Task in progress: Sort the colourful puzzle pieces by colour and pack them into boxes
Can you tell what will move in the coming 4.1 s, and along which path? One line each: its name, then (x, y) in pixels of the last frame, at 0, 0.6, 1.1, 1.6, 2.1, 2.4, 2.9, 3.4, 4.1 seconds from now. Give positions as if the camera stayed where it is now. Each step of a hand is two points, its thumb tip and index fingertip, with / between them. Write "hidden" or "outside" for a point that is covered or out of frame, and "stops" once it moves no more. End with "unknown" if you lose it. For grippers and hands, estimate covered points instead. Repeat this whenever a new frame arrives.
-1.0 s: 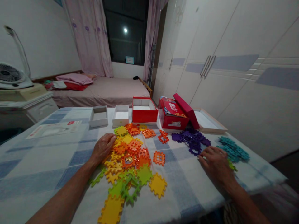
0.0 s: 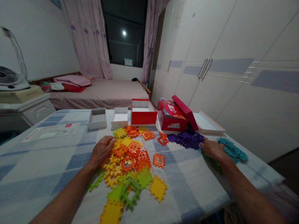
lime green puzzle piece: (120, 133) (120, 133) (120, 133) (120, 133) (120, 133) (124, 136) (125, 137) (125, 137) (128, 137)
left hand: (115, 139)/(116, 142) (114, 138)/(117, 143) (110, 135)/(116, 138) (109, 135)/(114, 137) (115, 137)/(118, 134) (113, 136)/(117, 134) (115, 139)/(119, 138) (116, 140)/(120, 136) (117, 141)/(120, 137)
right hand: (202, 142)/(204, 143) (161, 143)/(157, 139) (128, 139)/(130, 142) (125, 137)/(124, 131) (121, 137)/(120, 132) (125, 134)/(124, 130) (128, 139)/(125, 136) (128, 139)/(128, 136) (131, 142)/(131, 138)

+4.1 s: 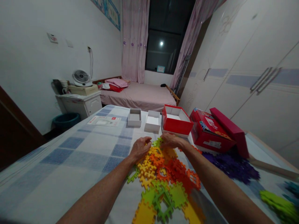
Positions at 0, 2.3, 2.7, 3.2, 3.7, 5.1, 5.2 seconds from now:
orange window puzzle piece: (193, 179) (193, 179) (187, 171) (181, 163) (182, 142) hidden hidden
right hand: (162, 148)/(162, 144) (258, 217)/(259, 204) (180, 197)/(179, 169) (187, 173)/(182, 162) (192, 143)/(190, 138) (159, 171)/(157, 160) (159, 169)/(157, 160)

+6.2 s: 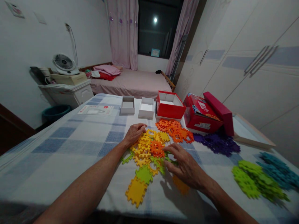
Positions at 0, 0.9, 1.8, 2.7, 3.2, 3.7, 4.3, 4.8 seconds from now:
green open-frame puzzle pieces: (170, 161) (242, 178) (242, 178) (242, 178) hidden hidden hidden hidden
solid green square puzzle piece: (144, 174) (144, 174) (144, 174) (144, 168) (228, 158) stops
left hand: (145, 127)/(148, 129) (146, 127)/(148, 129) (145, 127)/(148, 128) (145, 127)/(148, 128) (147, 128)/(147, 127) (143, 121)/(145, 123) (133, 114)/(139, 119) (138, 118)/(142, 123)
right hand: (166, 162)/(161, 153) (207, 168)/(204, 159) (159, 182)/(148, 173) (154, 169)/(145, 164) (235, 166)/(226, 153) (223, 167)/(217, 157) (147, 158)/(143, 149) (149, 140)/(147, 139)

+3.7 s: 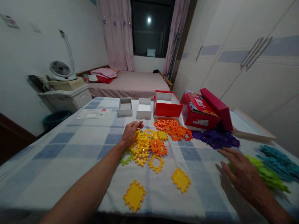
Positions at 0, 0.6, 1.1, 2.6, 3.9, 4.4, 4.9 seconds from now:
green open-frame puzzle piece: (126, 157) (126, 157) (126, 157) (126, 157) (126, 157) (126, 157) (119, 161)
lime open-frame puzzle piece: hidden hidden hidden (138, 139) (142, 132) (126, 149) (120, 154)
left hand: (140, 121)/(143, 123) (130, 115)/(137, 119) (135, 119)/(140, 123) (138, 124)/(141, 123) (138, 122)/(141, 123) (128, 117)/(132, 117) (126, 117)/(130, 117)
right hand: (221, 162)/(216, 152) (145, 157)/(141, 149) (147, 140)/(145, 139) (142, 143)/(137, 136) (149, 135)/(147, 133) (132, 147)/(133, 147) (121, 161)/(121, 154)

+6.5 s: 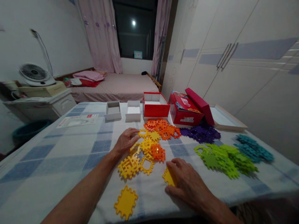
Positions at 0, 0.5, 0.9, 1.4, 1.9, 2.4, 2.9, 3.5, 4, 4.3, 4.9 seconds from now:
solid yellow square puzzle piece: (170, 176) (163, 131) (162, 131) (162, 131) (162, 131) (163, 131) (164, 131) (163, 133) (154, 140) (151, 143) (148, 154)
orange patterned puzzle piece: (158, 152) (158, 152) (157, 151) (161, 125) (159, 126) hidden hidden hidden hidden hidden hidden
orange ring puzzle piece: hidden hidden hidden (158, 157) (160, 157) (169, 132) (171, 131) (173, 131) stops
left hand: (139, 136)/(140, 133) (141, 140)/(143, 135) (144, 144)/(146, 135) (142, 140)/(143, 139) (138, 139)/(143, 139) (139, 138)/(142, 139) (138, 139)/(142, 140) (139, 138)/(142, 140) (141, 135)/(144, 137) (140, 135)/(144, 134) (137, 133)/(142, 135)
right hand: (169, 188)/(166, 169) (160, 141)/(160, 130) (155, 157)/(154, 147) (160, 132)/(160, 124) (160, 163)/(158, 151) (167, 136)/(168, 127) (164, 135)/(166, 128) (164, 137)/(165, 135) (163, 135)/(160, 138) (158, 142)/(155, 140) (158, 140)/(155, 139)

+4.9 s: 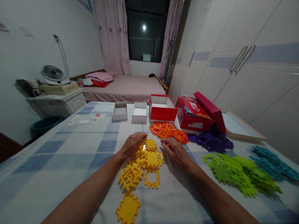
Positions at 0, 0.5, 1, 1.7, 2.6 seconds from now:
solid yellow square puzzle piece: (128, 209) (126, 210) (135, 196) (154, 159) (154, 159)
right hand: (164, 145)/(161, 143) outside/(127, 206) (141, 212)/(134, 198) (171, 148)/(170, 142) (176, 142)/(176, 136)

